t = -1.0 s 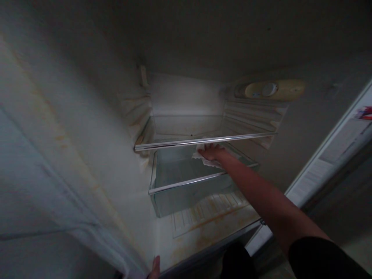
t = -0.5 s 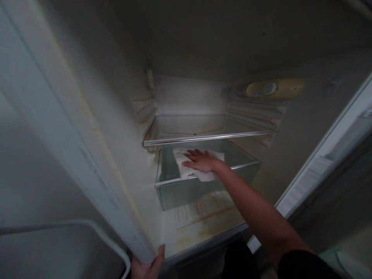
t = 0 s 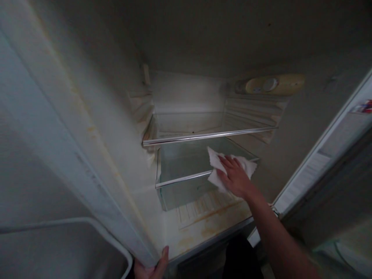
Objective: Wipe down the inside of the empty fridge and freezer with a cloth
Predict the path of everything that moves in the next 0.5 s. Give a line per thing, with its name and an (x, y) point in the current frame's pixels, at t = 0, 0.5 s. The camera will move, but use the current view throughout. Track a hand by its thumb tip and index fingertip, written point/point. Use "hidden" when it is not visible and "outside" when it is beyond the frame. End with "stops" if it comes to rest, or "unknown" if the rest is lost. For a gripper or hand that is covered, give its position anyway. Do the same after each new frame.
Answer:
white cloth: (227, 170) (187, 225)
right hand: (218, 171)/(215, 161) (175, 246)/(171, 221)

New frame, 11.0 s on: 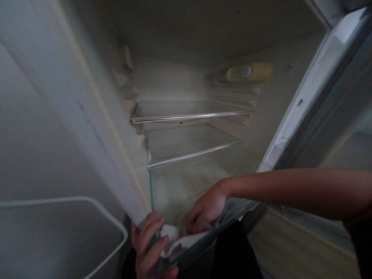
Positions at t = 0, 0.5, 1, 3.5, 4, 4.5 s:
white cloth: (181, 236) (171, 181) (208, 169) (193, 234) (243, 207) (257, 190)
right hand: (194, 236)/(202, 238) (176, 195)/(168, 177) (210, 175)/(207, 169) (178, 256)/(186, 257) (231, 208)/(230, 202) (256, 208)/(248, 199)

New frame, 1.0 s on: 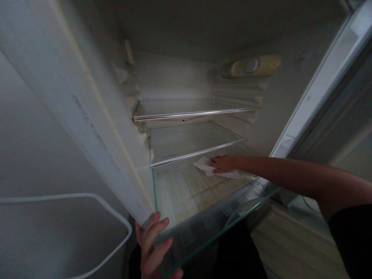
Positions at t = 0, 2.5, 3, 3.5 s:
white cloth: (212, 167) (197, 233) (247, 207) (263, 191)
right hand: (213, 173)/(210, 167) (182, 255)/(190, 256) (235, 207)/(234, 201) (263, 209)/(254, 199)

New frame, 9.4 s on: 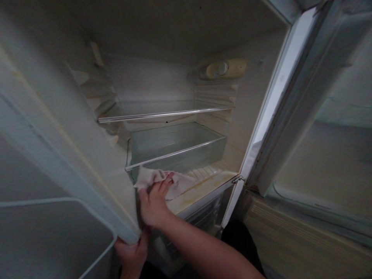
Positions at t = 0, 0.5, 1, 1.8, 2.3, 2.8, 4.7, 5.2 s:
white cloth: (163, 181) (175, 189) (207, 167) (195, 187) (201, 189) (204, 247) (364, 257) hidden
right hand: (143, 189)/(160, 176) (181, 200)/(180, 186) (201, 180)/(208, 168) (200, 195)/(198, 182) (210, 197)/(204, 186) (213, 261)/(206, 257) unknown

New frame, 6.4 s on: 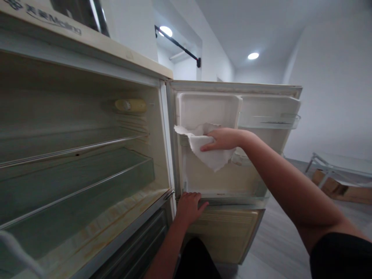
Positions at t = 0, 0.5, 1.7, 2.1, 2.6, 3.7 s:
white cloth: (205, 147) (185, 138) (183, 135) (205, 145) (185, 137) (191, 143)
right hand: (202, 151)/(208, 147) (188, 153)/(191, 144) (187, 144)/(185, 140) (207, 152)/(210, 142) (180, 148)/(184, 141) (195, 153)/(199, 144)

